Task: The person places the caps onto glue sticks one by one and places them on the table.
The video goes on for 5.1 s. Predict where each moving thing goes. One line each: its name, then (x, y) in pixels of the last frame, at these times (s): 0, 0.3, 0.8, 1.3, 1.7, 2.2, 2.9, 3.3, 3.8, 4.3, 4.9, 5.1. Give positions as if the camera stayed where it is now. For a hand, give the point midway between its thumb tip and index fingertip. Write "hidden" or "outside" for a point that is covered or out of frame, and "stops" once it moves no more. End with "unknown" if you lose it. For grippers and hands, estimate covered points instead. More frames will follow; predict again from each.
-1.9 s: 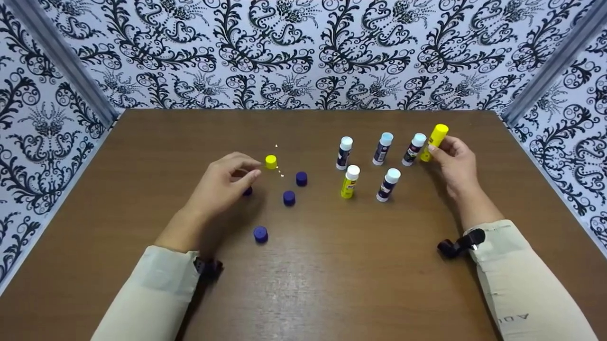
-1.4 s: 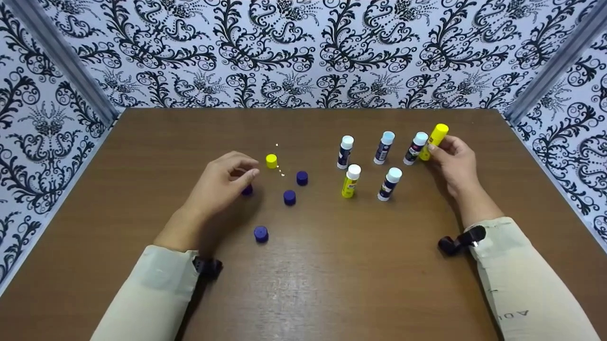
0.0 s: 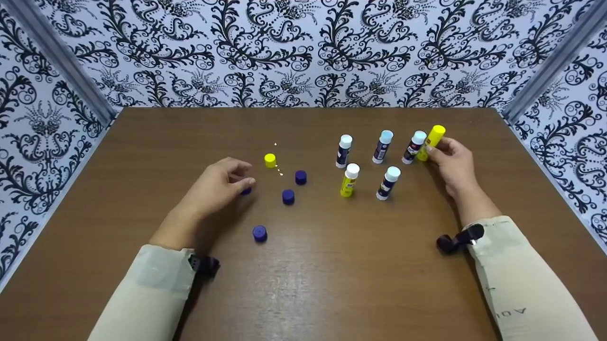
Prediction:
right hand: (431, 146) (430, 146) (431, 145) (430, 146) (431, 146) (430, 146) (431, 146) (433, 146) (436, 145) (440, 145) (443, 142) (444, 142)

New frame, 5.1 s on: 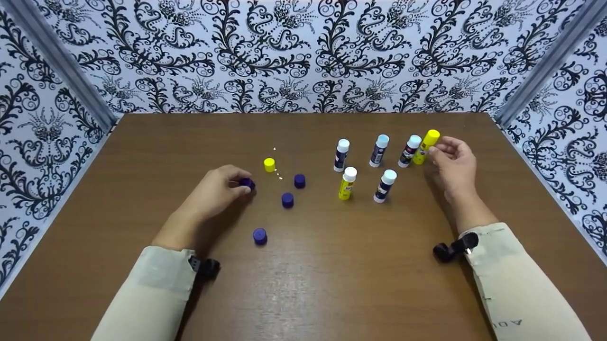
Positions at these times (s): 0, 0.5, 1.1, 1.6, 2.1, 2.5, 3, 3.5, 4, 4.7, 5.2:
dark blue glue stick cap: (248, 186) (249, 184) (251, 183) (253, 183) (255, 183) (257, 184) (258, 184) (259, 182) (260, 179) stops
left hand: (251, 187) (253, 185) (255, 185) (257, 185) (260, 186) (262, 187) (263, 187) (263, 185) stops
right hand: (439, 145) (434, 145) (423, 146) (417, 148) (411, 151) stops

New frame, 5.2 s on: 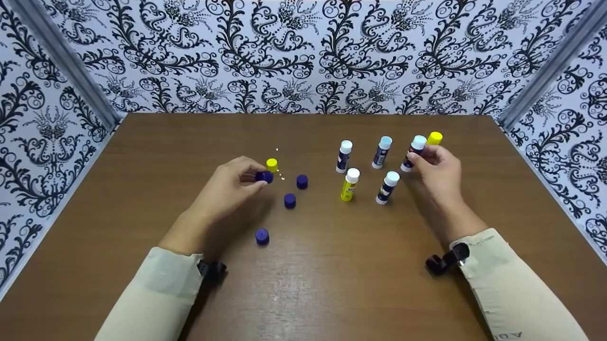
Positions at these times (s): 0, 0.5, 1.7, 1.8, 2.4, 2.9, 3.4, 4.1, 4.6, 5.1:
dark blue glue stick cap: (265, 177) (267, 176) (271, 176) (272, 177) (274, 177) (275, 177) (278, 177) (282, 178) (285, 179) (288, 181)
dark blue glue stick: (414, 154) (414, 153) (414, 150) (414, 149) (411, 150) (410, 149) (404, 152) (397, 156) (393, 159) (388, 162)
left hand: (269, 182) (271, 181) (275, 182) (276, 182) (277, 181) (278, 182) (281, 182) (284, 184) (287, 185) (291, 187)
right hand: (415, 153) (415, 152) (414, 147) (414, 146) (412, 146) (411, 146) (405, 148) (396, 153) (393, 156) (387, 162)

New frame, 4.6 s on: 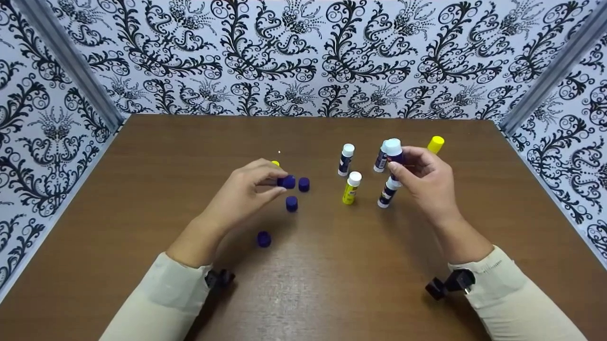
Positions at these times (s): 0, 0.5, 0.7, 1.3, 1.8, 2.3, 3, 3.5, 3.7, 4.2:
dark blue glue stick cap: (287, 182) (290, 183) (292, 184) (295, 186) (299, 189) (303, 194) (311, 200) (319, 206) (321, 209) (323, 212)
dark blue glue stick: (396, 163) (391, 166) (388, 167) (381, 174) (374, 180) (366, 187) (351, 202) (345, 212) stops
left hand: (289, 187) (293, 190) (295, 190) (298, 193) (300, 197) (304, 202) (312, 208) (321, 215) (322, 216) (324, 218)
right hand: (396, 160) (389, 166) (387, 168) (379, 175) (372, 182) (363, 189) (348, 207) (340, 218) stops

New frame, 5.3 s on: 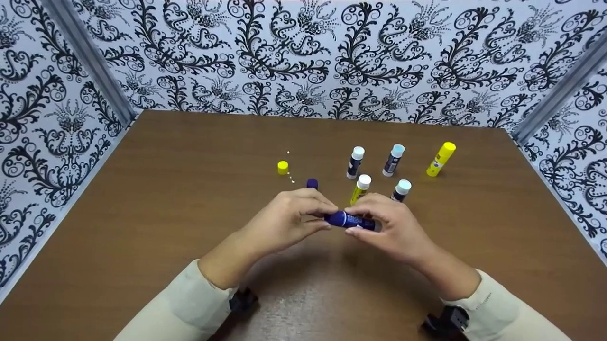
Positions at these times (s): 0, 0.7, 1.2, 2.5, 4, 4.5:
dark blue glue stick cap: (336, 219) (334, 221) (334, 220) (333, 219) (341, 205) (356, 191)
dark blue glue stick: (357, 223) (355, 224) (354, 224) (353, 223) (361, 212) (373, 199)
left hand: (338, 223) (336, 227) (336, 227) (336, 224) (327, 212) (319, 208)
right hand: (347, 224) (345, 226) (344, 227) (344, 226) (353, 216) (367, 202)

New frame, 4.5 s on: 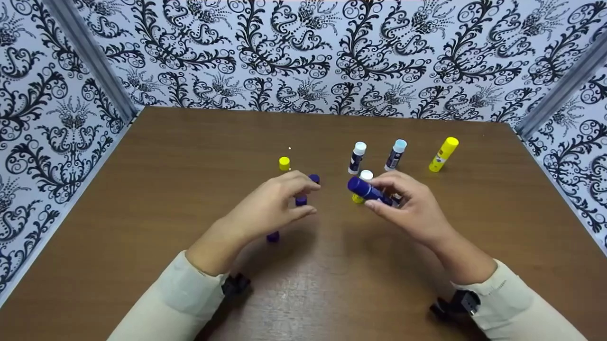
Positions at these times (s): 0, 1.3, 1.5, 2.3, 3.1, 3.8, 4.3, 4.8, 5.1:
dark blue glue stick cap: (358, 187) (415, 143) (425, 139) (458, 129) (477, 133) (476, 140) (473, 143) (465, 146) (464, 146)
dark blue glue stick: (375, 195) (423, 158) (430, 157) (457, 148) (470, 150) (466, 155) (462, 157) (457, 160) (454, 160)
left hand: (321, 204) (307, 204) (306, 207) (296, 224) (287, 241) (281, 242) stops
right hand: (369, 198) (420, 157) (427, 153) (458, 142) (474, 145) (471, 151) (467, 153) (461, 156) (458, 157)

